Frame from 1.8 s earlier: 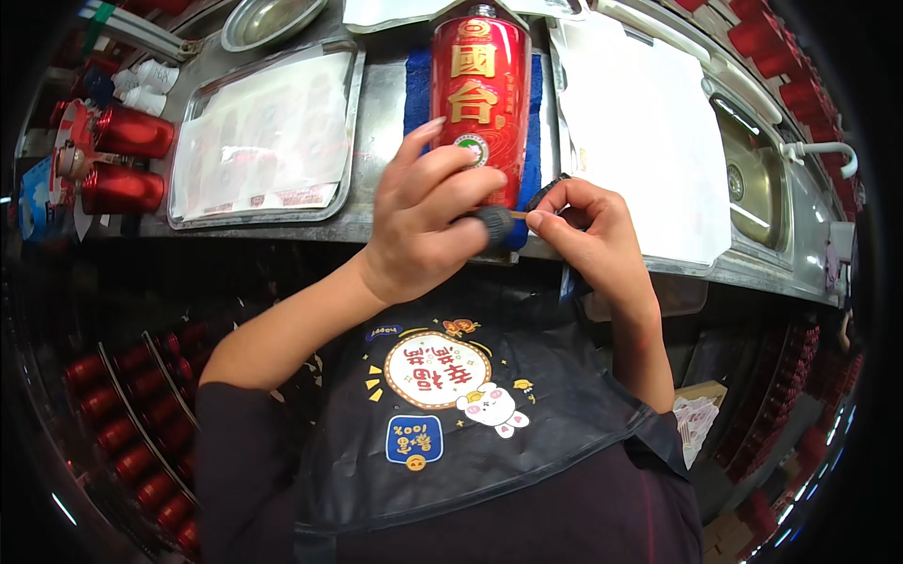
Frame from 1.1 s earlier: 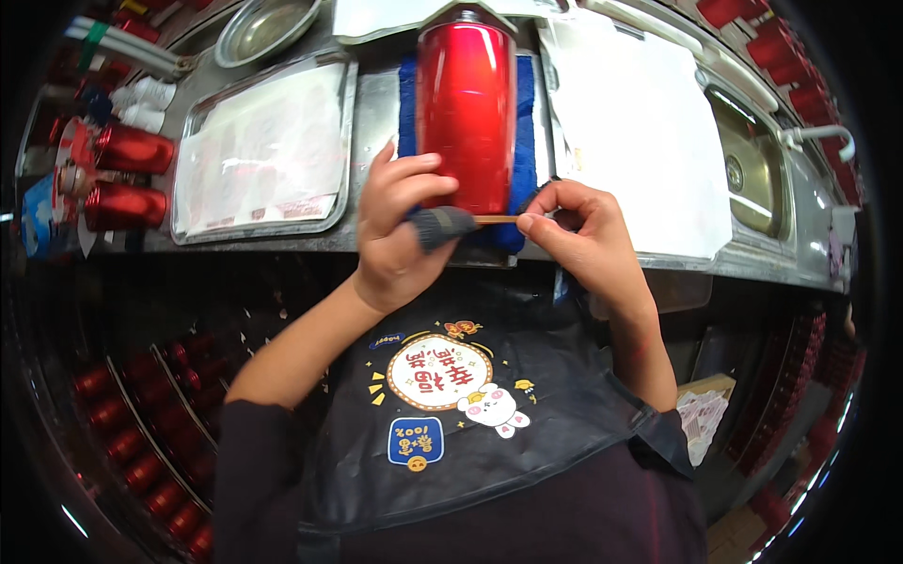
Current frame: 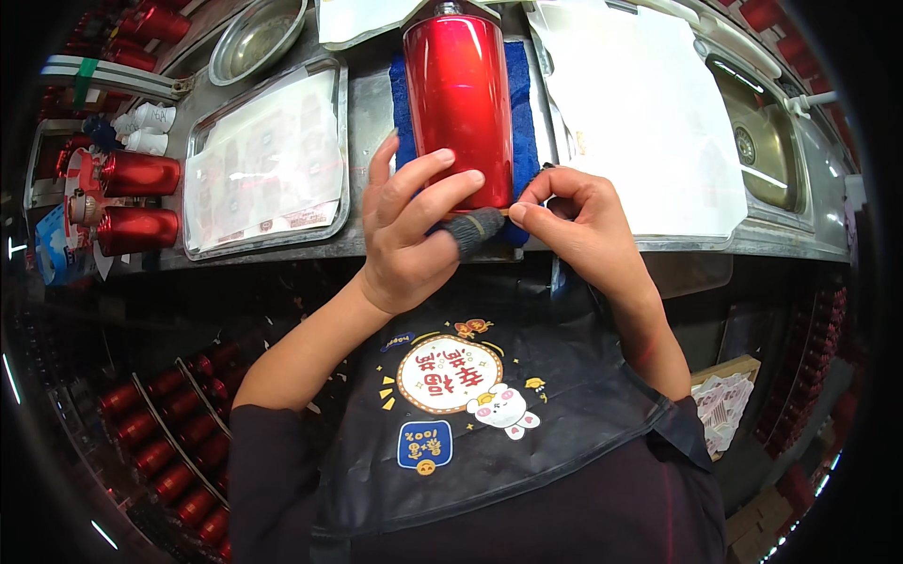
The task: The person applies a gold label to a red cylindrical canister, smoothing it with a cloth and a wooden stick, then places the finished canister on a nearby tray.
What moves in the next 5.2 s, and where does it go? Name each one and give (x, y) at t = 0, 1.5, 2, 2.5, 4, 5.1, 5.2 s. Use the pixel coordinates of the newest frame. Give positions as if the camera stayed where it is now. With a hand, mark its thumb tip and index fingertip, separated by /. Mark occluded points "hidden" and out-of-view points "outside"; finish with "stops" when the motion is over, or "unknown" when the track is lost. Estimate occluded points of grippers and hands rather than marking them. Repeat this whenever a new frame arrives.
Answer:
thin gold strip: (504, 211) (498, 209) (484, 210) (465, 209) (455, 204) (486, 214) (484, 216)
dark blue scraper: (557, 274) (505, 296) (529, 307) hidden hidden (527, 282) (524, 283)
left hand: (475, 225)/(471, 222) (440, 224)/(453, 213) (474, 224)/(470, 175) (455, 200)/(430, 132) (468, 192)/(421, 118) (463, 213)/(436, 135) (465, 215)/(436, 137)
right hand: (515, 212)/(523, 217) (485, 213)/(512, 196) (535, 233)/(528, 216) (513, 240)/(512, 220) (500, 240)/(505, 222) (503, 206)/(516, 199) (499, 207)/(514, 198)

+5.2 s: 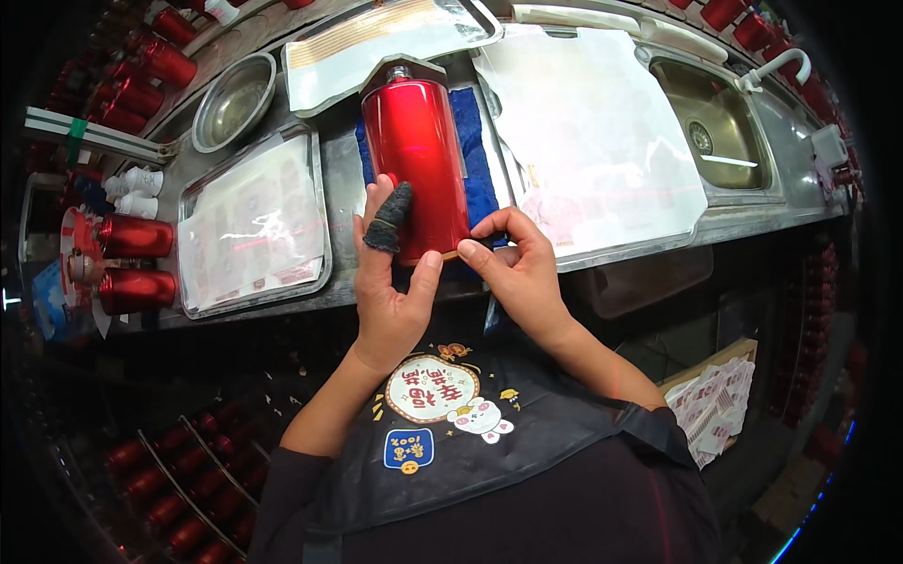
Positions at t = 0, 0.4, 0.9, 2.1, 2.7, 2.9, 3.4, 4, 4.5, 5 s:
red cylindrical bottle: (418, 166) (417, 162) (416, 166) (418, 165) (418, 144) (425, 158) (418, 167) (419, 175) (423, 176) (428, 175)
thin gold strip: (449, 255) (414, 258) (412, 260) (425, 255) (423, 252) (422, 250) (442, 256) (439, 267) (441, 270) (446, 269)
dark blue scraper: (494, 310) (491, 308) (494, 311) hidden hidden hidden (597, 267) (608, 228) (593, 109) (598, 108)
left hand: (432, 257)/(398, 191) (437, 247)/(396, 185) (435, 252)/(398, 188) (430, 266)/(403, 198) (451, 241)/(445, 187) (430, 262)/(403, 192) (415, 267)/(371, 188) (429, 262)/(388, 188) (435, 266)/(396, 191) (446, 259)/(404, 193)
right hand: (462, 245)/(475, 235) (456, 248)/(475, 233) (455, 249)/(477, 234) (466, 274)/(456, 264) (457, 281)/(435, 269) (457, 275)/(439, 266) (583, 205)/(577, 184) (578, 177)/(580, 144) (564, 75)/(567, 58) (570, 68)/(575, 67)

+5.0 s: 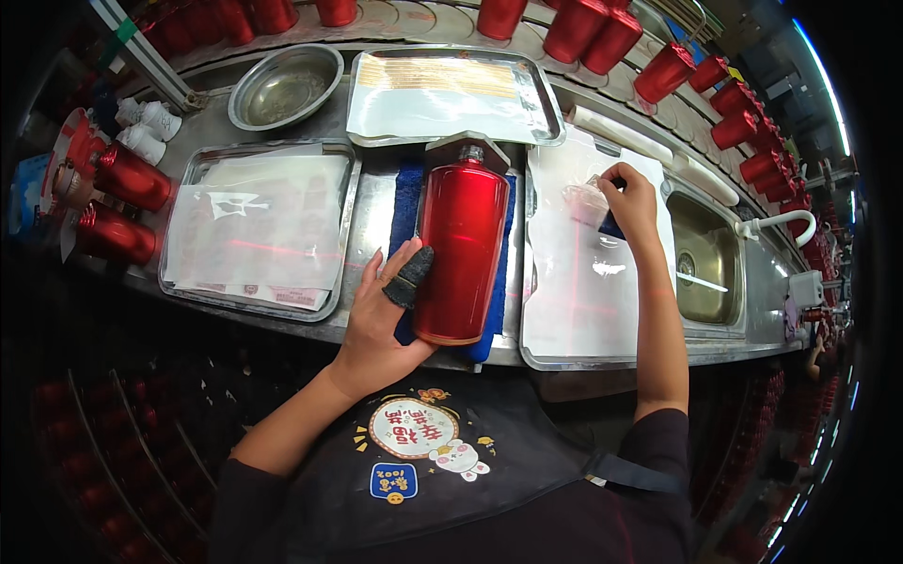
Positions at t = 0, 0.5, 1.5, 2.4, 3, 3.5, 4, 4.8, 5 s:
thin gold strip: (449, 340) (449, 333) (449, 337) (449, 336) (449, 335) (447, 334) (468, 336) stops
gold-printed decal label: (584, 202) (573, 258) (466, 246) (467, 247) (468, 247) (467, 247) (473, 249) stops
dark blue scraper: (611, 224) (666, 310) (514, 336) (514, 344) (519, 343) (516, 349) (585, 257) (483, 285) (528, 184)
left hand: (448, 329)/(436, 261) (450, 342)/(431, 247) (449, 283)/(420, 212) (447, 282)/(421, 214) (431, 268)/(411, 215) (443, 279)/(420, 218) (462, 322)/(423, 226) (464, 327)/(417, 234) (464, 324)/(421, 239)
right hand: (601, 182)/(606, 182) (627, 258)/(626, 245) (481, 286)/(484, 220) (474, 293)/(486, 220) (491, 281)/(501, 214) (475, 294)/(488, 225) (600, 228)/(584, 212) (486, 259)/(491, 241) (503, 201)/(511, 177)

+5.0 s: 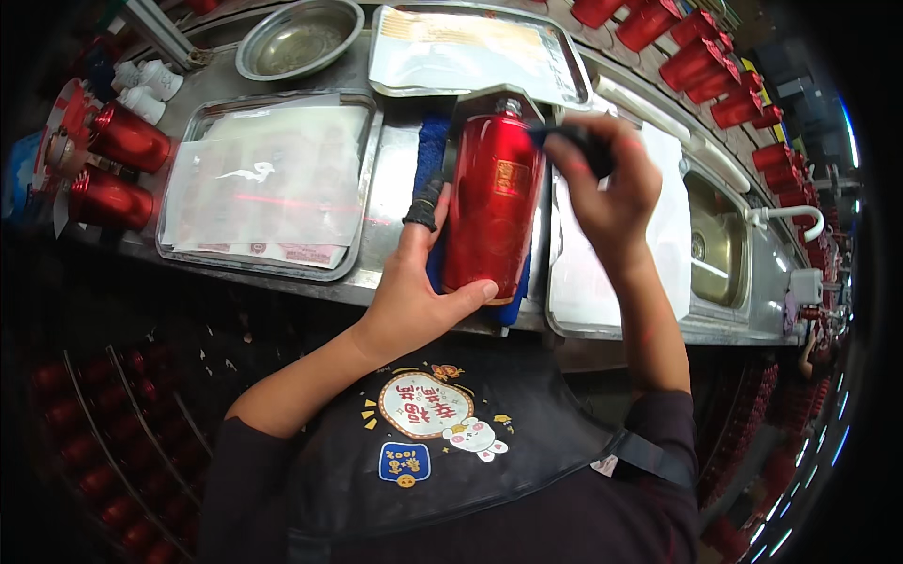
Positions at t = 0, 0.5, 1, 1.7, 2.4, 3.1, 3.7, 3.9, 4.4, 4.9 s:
thin gold strip: (494, 300) (476, 296) (459, 294) (469, 295) (477, 297) (474, 298) (470, 295) (463, 295) (462, 289) (481, 288)
gold-printed decal label: (506, 206) (505, 205) (480, 191) (482, 196) (502, 203) (521, 209) (500, 203) (477, 191) (459, 190) (493, 192)
dark blue scraper: (567, 142) (480, 325) (508, 251) (538, 254) (507, 208) (466, 321) (565, 166) (517, 243) (532, 229) (527, 265)
left hand: (490, 287)/(444, 196) (434, 310)/(420, 190) (487, 294)/(451, 178) (480, 292)/(438, 185) (483, 287)/(463, 198) (487, 291)/(447, 195) (480, 303)/(466, 199) (465, 306)/(456, 209) (467, 303)/(449, 193) (471, 218)/(473, 172)
right hand: (540, 158)/(551, 134) (490, 321)/(499, 325) (505, 247)/(525, 236) (552, 236)/(565, 242) (500, 206)/(506, 181) (479, 319)/(482, 320) (533, 172)/(550, 169) (501, 227)/(519, 216) (518, 248)/(533, 237) (530, 242)/(544, 239)

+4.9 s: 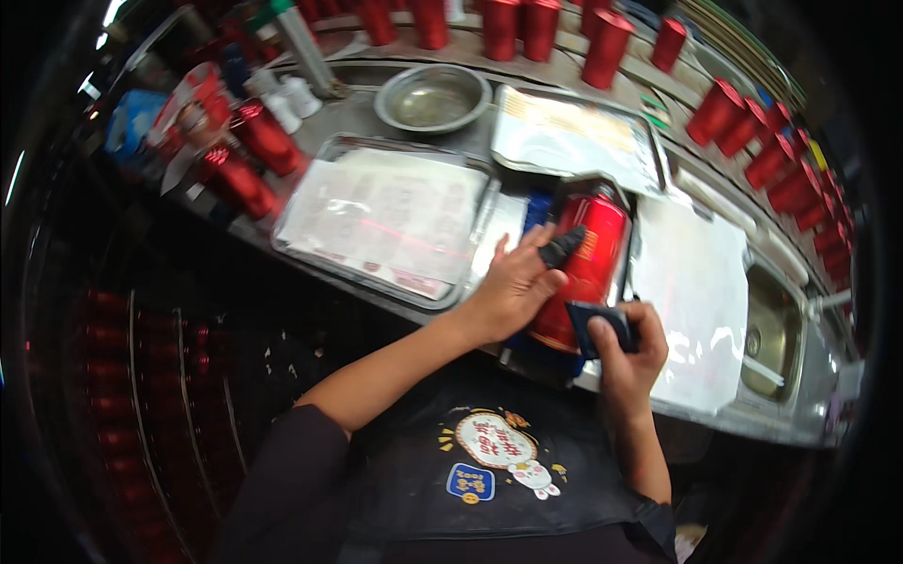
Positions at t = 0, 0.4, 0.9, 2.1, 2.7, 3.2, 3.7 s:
red cylindrical bottle: (581, 268) (567, 272) (596, 269) (208, 399) (170, 380) hidden hidden
thin gold strip: (556, 343) (556, 339) (583, 325) hidden hidden hidden hidden
gold-printed decal label: (578, 261) (585, 265) (601, 249) hidden hidden hidden hidden
dark blue scraper: (598, 327) (645, 356) hidden hidden hidden (655, 344) hidden
translucent drinking bottle: (200, 127) (200, 127) (200, 127) (200, 127) (200, 127) (190, 131) (118, 168)
left hand: (558, 279)/(563, 242) (566, 166)/(551, 194) (614, 160)/(598, 172) (211, 394)/(210, 400) (190, 235)/(180, 238) (227, 131)/(198, 143) (154, 233)/(127, 150)
right hand: (603, 307)/(615, 306) (645, 316)/(644, 311) (566, 338)/(624, 271) (592, 250)/(571, 182) (539, 256)/(499, 221) (661, 304)/(645, 258) (464, 224)/(486, 136)

